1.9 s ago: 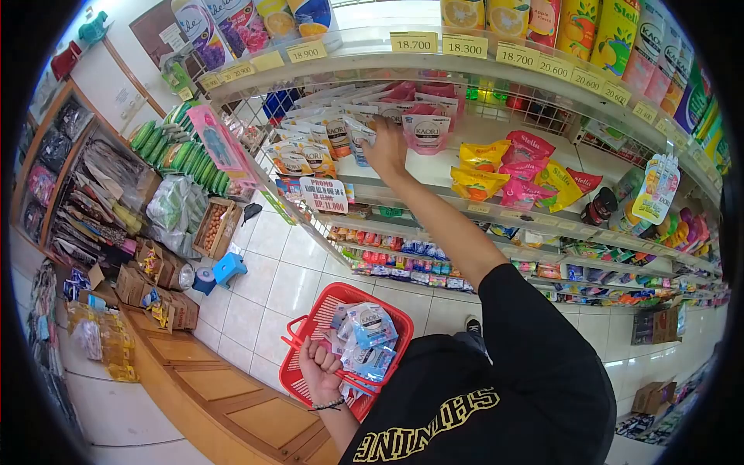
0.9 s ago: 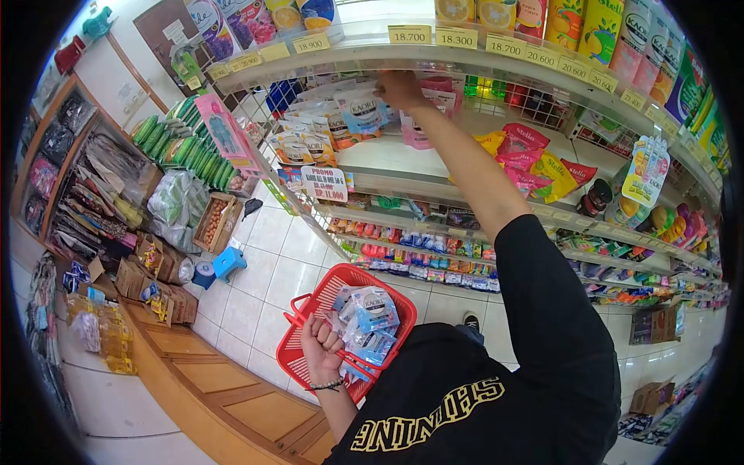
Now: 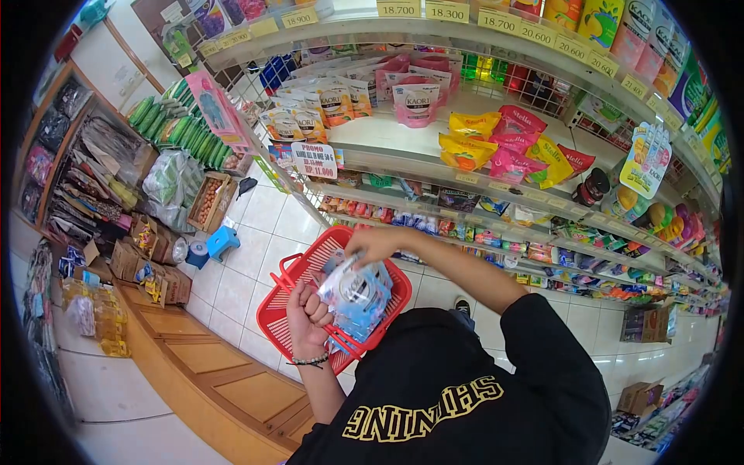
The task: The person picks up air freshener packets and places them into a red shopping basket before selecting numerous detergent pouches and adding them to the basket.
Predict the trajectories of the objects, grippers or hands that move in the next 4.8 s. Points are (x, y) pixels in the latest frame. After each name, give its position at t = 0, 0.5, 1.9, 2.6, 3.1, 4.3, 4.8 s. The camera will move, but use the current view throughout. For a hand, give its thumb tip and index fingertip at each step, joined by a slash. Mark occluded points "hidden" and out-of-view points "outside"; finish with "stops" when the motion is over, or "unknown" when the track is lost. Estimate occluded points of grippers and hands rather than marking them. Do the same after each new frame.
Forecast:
red shopping basket: (334, 299) (339, 305) hidden (327, 300) (328, 300) (318, 314) (323, 297)
blue Kaori pouch: (350, 286) (339, 299) hidden (322, 298) (322, 298) (316, 307) (316, 294)
right hand: (356, 271)/(355, 261) (353, 147)/(369, 129) (317, 116)/(346, 95) (329, 111)/(350, 97) (336, 112)/(362, 98) (367, 66)/(361, 59) (356, 58)/(357, 44)

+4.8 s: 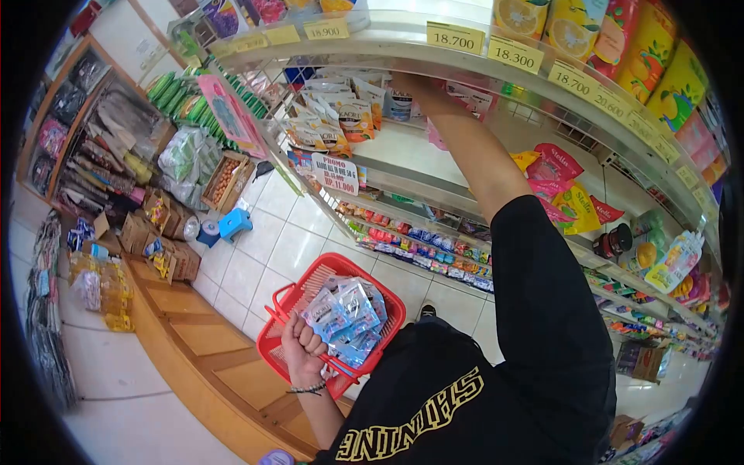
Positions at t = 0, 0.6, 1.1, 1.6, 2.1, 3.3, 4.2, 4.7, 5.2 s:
red shopping basket: (331, 324) (311, 302) (293, 278) (315, 291) (326, 314) (313, 334) (313, 327) (318, 310) (335, 309)
blue Kaori pouch: hidden (321, 284) (320, 270) (346, 255) (410, 159) (399, 116) stops
blue Kaori pouch: hidden hidden hidden hidden (356, 295) (340, 312) (342, 307) (341, 300) (353, 300)
left hand: (292, 312)/(293, 336) (285, 285)/(288, 311) (276, 262)/(276, 290) (289, 272)/(290, 297) (308, 295)/(312, 318) (294, 320)/(301, 341) (293, 314)/(301, 336) (289, 320)/(306, 346) (300, 318)/(316, 343)
right hand: (389, 65)/(392, 49) (341, 277)/(342, 264) (309, 256)/(310, 244) (361, 243)/(364, 239) (437, 161)/(430, 151) (405, 108)/(413, 97) (376, 164)/(376, 154) (360, 306)/(343, 283) (366, 309)/(357, 288)

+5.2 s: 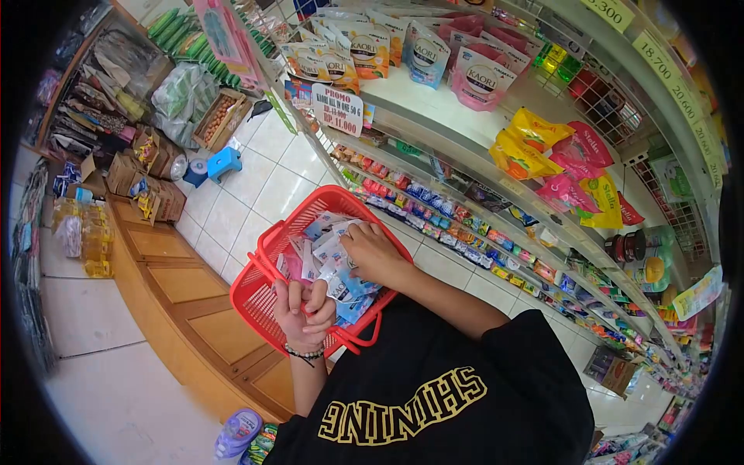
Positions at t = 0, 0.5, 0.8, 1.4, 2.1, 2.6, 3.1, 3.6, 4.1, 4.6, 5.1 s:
red shopping basket: (320, 270) (320, 275) (315, 277) (299, 284) (296, 293) (302, 287) (308, 282) (301, 279) (321, 276) stops
blue Kaori pouch: (341, 258) (349, 256) (370, 254) (450, 141) (430, 70) (410, 67) stops
left hand: (277, 277)/(294, 310) (275, 274)/(291, 306) (273, 271)/(292, 301) (264, 272)/(285, 300) (256, 278)/(275, 301) unknown
right hand: (355, 270)/(347, 245) (358, 275)/(351, 267) (387, 247)/(385, 229) (459, 145)/(462, 132) (439, 69)/(446, 62) (416, 56)/(422, 43) (421, 68)/(428, 54) (394, 250)/(391, 244) (371, 251)/(355, 232) (365, 245)/(360, 232) (363, 249)/(361, 242)

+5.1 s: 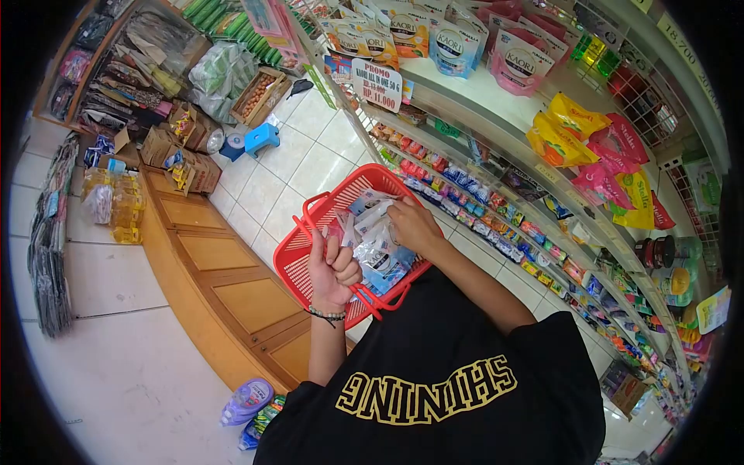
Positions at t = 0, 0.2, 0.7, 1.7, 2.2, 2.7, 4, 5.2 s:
red shopping basket: (352, 244) (354, 243) (360, 244) (342, 252) (341, 255) (347, 249) (354, 252) (344, 237)
blue Kaori pouch: (381, 226) (382, 225) (419, 203) (466, 54) (441, 49) (442, 56) (454, 44) (454, 44)
blue Kaori pouch: hidden hidden (384, 258) (369, 263) (365, 263) (371, 259) (375, 265) (368, 257)
left hand: (315, 230)/(328, 261) (315, 228)/(328, 259) (313, 224)/(325, 254) (296, 234)/(312, 261) (293, 238)/(309, 264) (299, 230)/(312, 258) (300, 232)/(312, 260) (306, 227)/(314, 265)
right hand: (395, 224)/(393, 217) (399, 228)/(397, 219) (438, 202)/(438, 201) (495, 51)/(497, 53) (457, 43)/(468, 39) (450, 66)/(476, 48) (470, 61)/(478, 63) (394, 266)/(392, 239)

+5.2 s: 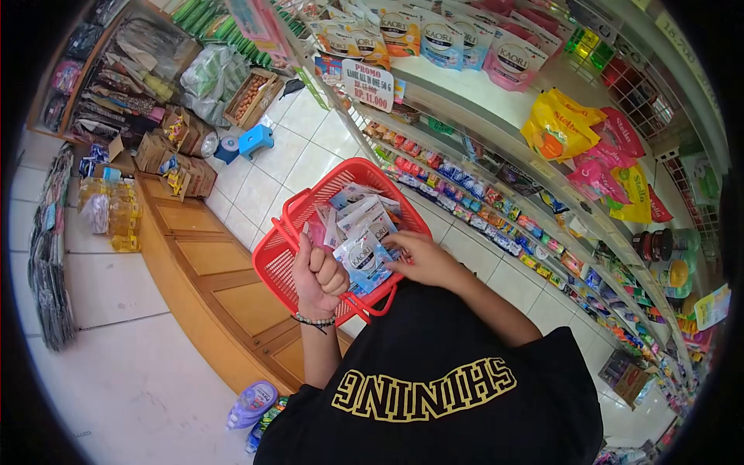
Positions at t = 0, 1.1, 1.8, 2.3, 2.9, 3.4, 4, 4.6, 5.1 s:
red shopping basket: (341, 241) (335, 229) (298, 228) (289, 234) (299, 228) (305, 228) stops
blue Kaori pouch: (365, 259) (367, 214) (443, 148) (441, 55) stops
left hand: (302, 233)/(312, 270) (281, 199)/(285, 233) (268, 199)/(267, 226) (255, 208)/(257, 234) (262, 201)/(263, 227) (265, 198)/(266, 222) stops
right hand: (392, 267)/(388, 240) (365, 240)/(378, 207) (431, 168)/(451, 146) (442, 71)/(456, 55) (453, 93)/(475, 66) (615, 221)/(630, 224) (662, 215)/(672, 196) (657, 210)/(661, 200) (656, 215)/(663, 191)

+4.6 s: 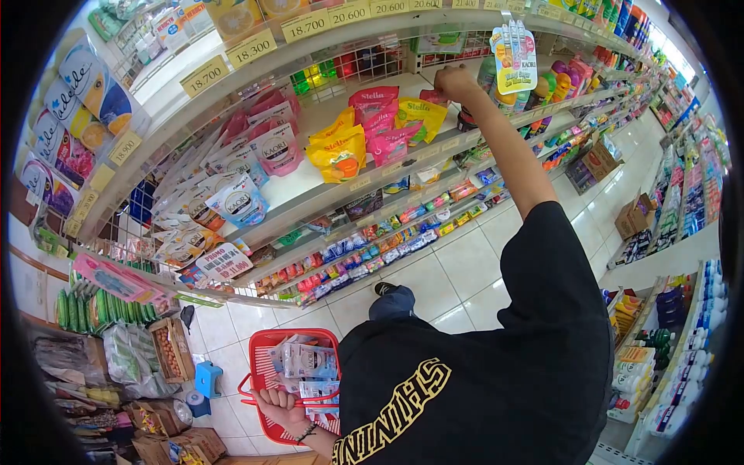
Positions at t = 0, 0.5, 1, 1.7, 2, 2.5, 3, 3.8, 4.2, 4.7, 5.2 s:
red shopping basket: (295, 385) (295, 386) (295, 388) (295, 391) (296, 390) (297, 395) (294, 392) (292, 400) (294, 407) (291, 405) (289, 402)
blue Kaori pouch: (238, 201) (238, 201) (238, 201) (238, 201) (238, 201) (238, 201) (238, 201) (239, 201) (238, 197) (248, 190) (244, 189)
right hand: (444, 95)/(439, 88) (439, 101)/(426, 85) (434, 106)/(423, 99) (439, 109)/(424, 99) (398, 131)/(383, 114) (391, 122)/(385, 118) (390, 136)/(370, 118) (240, 205)/(242, 177) (237, 208)/(237, 186) (247, 193)/(249, 182) (243, 204)/(272, 164)

